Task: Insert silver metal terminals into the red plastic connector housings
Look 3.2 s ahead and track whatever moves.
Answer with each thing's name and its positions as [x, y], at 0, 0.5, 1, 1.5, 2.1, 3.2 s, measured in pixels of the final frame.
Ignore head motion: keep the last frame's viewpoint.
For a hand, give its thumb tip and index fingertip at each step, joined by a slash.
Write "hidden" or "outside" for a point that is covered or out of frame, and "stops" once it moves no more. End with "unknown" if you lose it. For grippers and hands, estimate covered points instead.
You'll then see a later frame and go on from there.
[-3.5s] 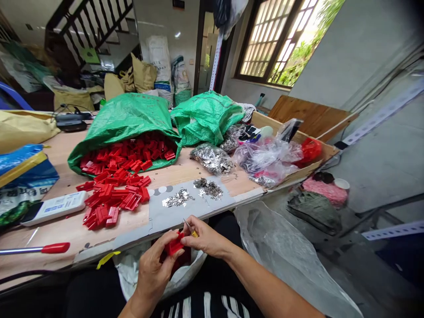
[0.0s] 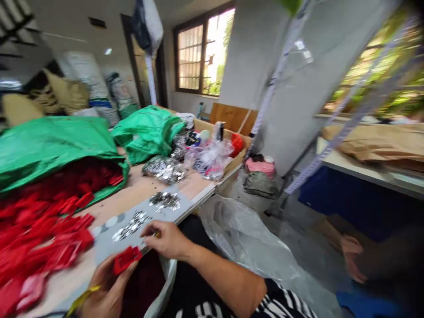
red plastic connector housing: hidden [130, 258] [124, 259] [128, 260] [115, 255] [116, 255]
small yellow-handled screwdriver: [154, 234] [150, 237] [148, 237] [143, 243] hidden hidden
right hand: [144, 243]/[140, 241] [137, 245]/[136, 244] [134, 244]/[137, 243] [128, 256]/[137, 246] [135, 251]/[129, 254] [134, 252]/[127, 258]

